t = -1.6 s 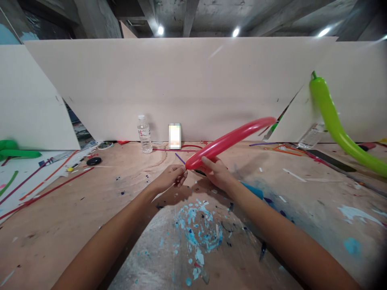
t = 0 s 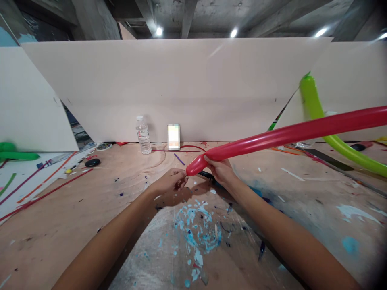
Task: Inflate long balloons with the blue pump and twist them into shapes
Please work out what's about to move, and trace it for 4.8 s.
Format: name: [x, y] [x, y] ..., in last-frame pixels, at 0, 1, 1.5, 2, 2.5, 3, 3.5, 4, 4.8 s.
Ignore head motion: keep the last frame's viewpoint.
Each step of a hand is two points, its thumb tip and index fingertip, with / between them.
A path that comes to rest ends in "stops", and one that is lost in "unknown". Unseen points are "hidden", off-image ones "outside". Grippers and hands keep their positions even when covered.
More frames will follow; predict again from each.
long red balloon: [272, 139] [226, 144] [223, 148] [204, 149] [202, 147] [236, 132] [273, 118] [222, 160] [241, 164]
left hand: [187, 173]/[184, 184] [183, 170]/[181, 179] [158, 155]/[156, 161] [146, 156]/[143, 159] [148, 157]/[146, 161] [180, 164]/[178, 173] [191, 172]/[188, 183] [186, 174]/[181, 183] [187, 166]/[184, 179]
right hand: [204, 156]/[208, 155] [210, 151]/[209, 149] [224, 143]/[226, 144] [232, 142]/[233, 144] [242, 142]/[241, 144] [200, 157]/[197, 153] [197, 161]/[197, 160] [183, 183]/[178, 167] [197, 169]/[196, 173]

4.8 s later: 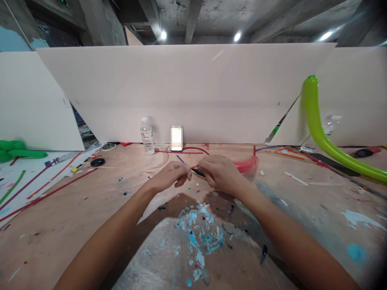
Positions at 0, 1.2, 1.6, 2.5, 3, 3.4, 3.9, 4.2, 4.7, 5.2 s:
long red balloon: [244, 166] [245, 173] [245, 174] [239, 173] [241, 171] [245, 175] [260, 188] [241, 161] [206, 149] [192, 133]
left hand: [191, 167]/[188, 180] [184, 183]/[181, 189] [175, 177]/[173, 183] [193, 190]/[188, 198] [192, 163]/[197, 168] [195, 167]/[196, 174] [191, 177]/[192, 177] [195, 181]/[192, 182] [174, 161]/[170, 171] [143, 158]/[139, 173]
right hand: [200, 170]/[199, 175] [195, 182]/[195, 185] [195, 178]/[198, 181] [196, 191]/[193, 191] [198, 173]/[197, 178] [198, 170]/[196, 174] [198, 177]/[202, 174] [200, 180]/[199, 176] [208, 161]/[212, 143] [216, 162]/[221, 151]

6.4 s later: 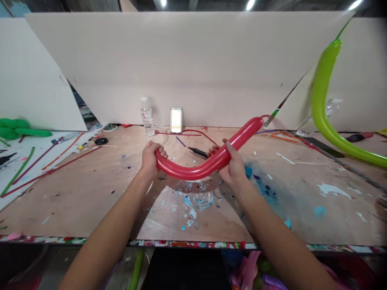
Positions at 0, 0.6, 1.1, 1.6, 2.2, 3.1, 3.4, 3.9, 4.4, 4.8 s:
long red balloon: [204, 170] [190, 183] [184, 180] [201, 104] [208, 130] [195, 137] [193, 128] [169, 146] [154, 136] [153, 106]
left hand: [164, 146]/[155, 149] [189, 156]/[178, 161] [178, 149]/[175, 154] [157, 139]/[166, 152] [194, 165]/[195, 178] [199, 177]/[197, 188] [192, 170]/[193, 169] [198, 164]/[194, 161] [190, 133]/[182, 137] outside
right hand: [225, 142]/[224, 143] [199, 157]/[198, 153] [184, 167]/[181, 158] [227, 141]/[216, 142] [192, 160]/[192, 163] [195, 156]/[194, 162] [196, 157]/[195, 164] [197, 162]/[198, 168] [198, 131]/[199, 138] outside

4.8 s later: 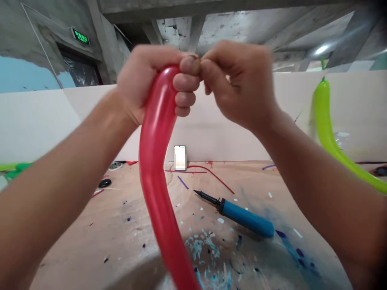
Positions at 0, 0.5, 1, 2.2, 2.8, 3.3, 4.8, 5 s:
long red balloon: [155, 189] [186, 255] [173, 258] [171, 258] [172, 256] [175, 254] [171, 252] [170, 255]
left hand: [183, 72]/[180, 79] [186, 178]/[186, 180] [183, 193]/[186, 199] [184, 201]/[186, 211] [186, 202]/[189, 215] [187, 202]/[187, 216] [190, 207]/[187, 224] [189, 208]/[183, 228]
right hand: [203, 72]/[201, 93] [191, 179]/[187, 185] [188, 192]/[192, 201] [189, 208]/[188, 212] [188, 201]/[193, 212] [188, 202]/[192, 212] [195, 189]/[197, 197] [194, 192]/[195, 200]

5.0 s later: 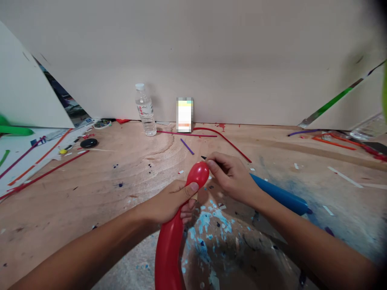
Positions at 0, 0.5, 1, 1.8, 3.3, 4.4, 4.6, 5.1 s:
long red balloon: [169, 248] [170, 249] [169, 252] [171, 247] [165, 262] [234, 254] [255, 255] [276, 266]
left hand: [200, 183]/[189, 208] [197, 182]/[184, 204] [199, 183]/[186, 204] [185, 168]/[180, 180] [198, 187]/[199, 200] [191, 178]/[206, 163] [193, 177]/[207, 165] [192, 179]/[202, 160]
right hand: [207, 161]/[208, 171] [205, 164]/[212, 176] [195, 189]/[185, 176] [207, 165]/[210, 173] [200, 182]/[209, 195] [191, 173]/[188, 179] [195, 173]/[191, 175] [198, 176]/[193, 170]

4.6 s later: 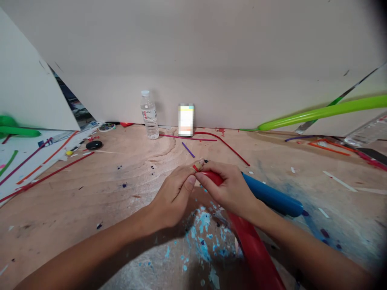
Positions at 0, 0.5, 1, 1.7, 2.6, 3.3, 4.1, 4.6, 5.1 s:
long red balloon: [251, 246] [269, 255] [261, 248] [261, 245] [251, 245] [263, 251] [265, 257] [256, 258] [247, 253]
left hand: [195, 177]/[208, 166] [194, 179]/[203, 162] [197, 184]/[205, 166] [199, 188]/[203, 183] [198, 175]/[200, 178] [197, 193]/[207, 191] [193, 196]/[195, 200] [191, 189]/[194, 194] [199, 182]/[205, 180]
right hand: [197, 174]/[193, 175] [200, 176]/[195, 170] [203, 177]/[197, 180] [209, 184]/[209, 191] [216, 184]/[220, 192] [211, 191]/[210, 201] [210, 199]/[214, 207] [204, 187]/[207, 199] [202, 184]/[200, 192]

